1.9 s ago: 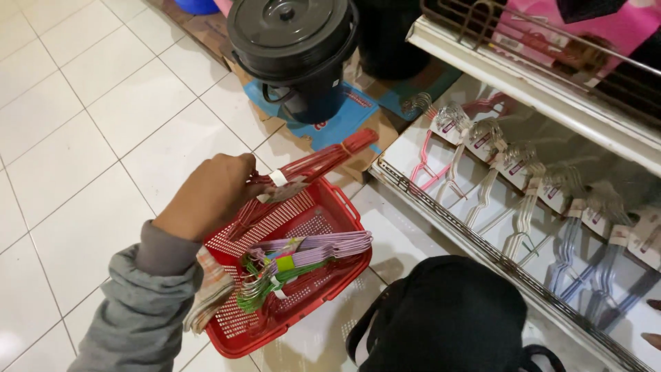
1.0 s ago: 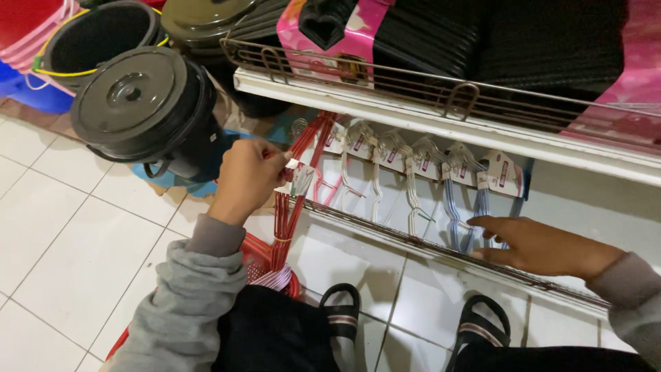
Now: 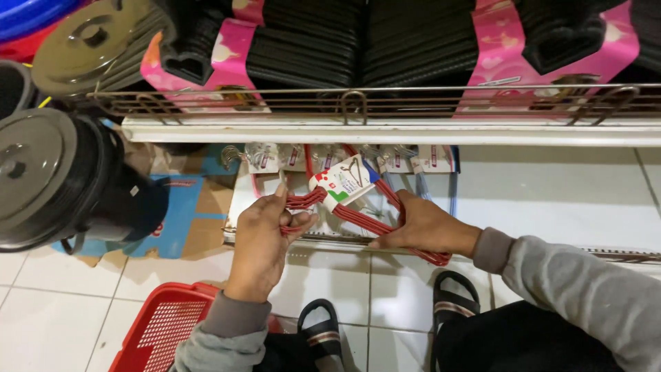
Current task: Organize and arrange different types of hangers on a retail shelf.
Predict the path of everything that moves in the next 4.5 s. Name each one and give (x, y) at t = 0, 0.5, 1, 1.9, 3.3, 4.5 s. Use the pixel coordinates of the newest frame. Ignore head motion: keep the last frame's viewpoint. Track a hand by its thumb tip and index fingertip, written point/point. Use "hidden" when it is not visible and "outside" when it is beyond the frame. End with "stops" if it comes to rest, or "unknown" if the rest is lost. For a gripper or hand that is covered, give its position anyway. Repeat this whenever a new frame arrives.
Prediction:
bundle of red hangers: (350, 189) (382, 196) (389, 198) (467, 164) (479, 174) (481, 168)
left hand: (277, 189)/(288, 202) (352, 234)/(332, 229) (361, 232)/(351, 234) (367, 205)/(339, 183) (342, 214)/(319, 195) (322, 224)/(297, 207)
right hand: (373, 246)/(393, 205) (427, 247)/(443, 214) (419, 253)/(439, 203) (461, 176)/(487, 155) (470, 181)/(504, 174) (468, 182)/(505, 168)

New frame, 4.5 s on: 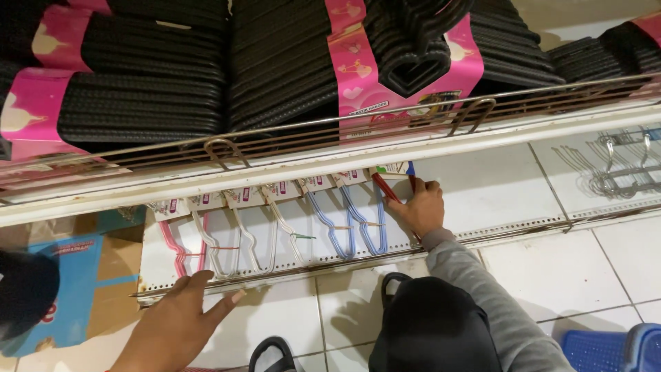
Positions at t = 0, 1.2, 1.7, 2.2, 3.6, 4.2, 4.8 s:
bundle of red hangers: (396, 185) hidden hidden hidden (415, 186) stops
bundle of lilac hangers: hidden outside outside outside (298, 268) (407, 188) (442, 170)
left hand: (232, 296)/(202, 277) outside outside outside (234, 320)/(248, 339) (287, 282)/(296, 268) (265, 291)/(265, 288)

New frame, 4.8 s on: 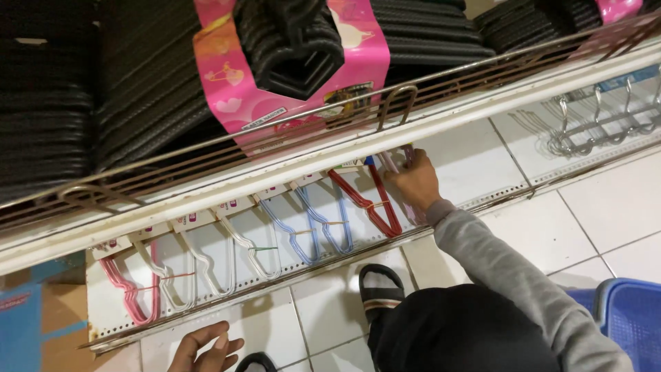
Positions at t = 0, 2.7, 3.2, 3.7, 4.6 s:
bundle of lilac hangers: (398, 178) hidden hidden hidden (377, 176)
left hand: (222, 337)/(223, 332) outside outside outside outside

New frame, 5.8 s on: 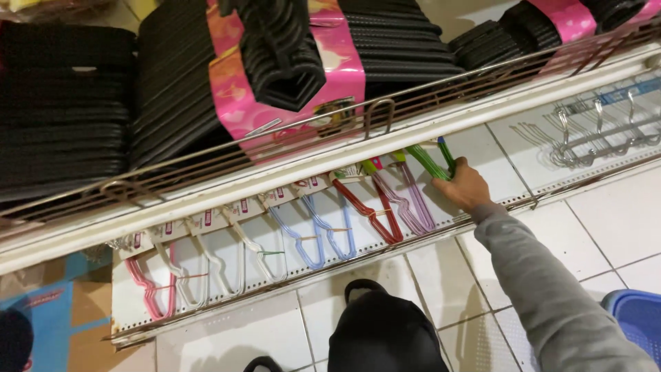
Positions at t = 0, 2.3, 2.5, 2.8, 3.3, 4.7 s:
bundle of green hangers: (434, 161) hidden hidden hidden hidden (406, 178)
bundle of red hangers: hidden outside outside outside outside (203, 249)

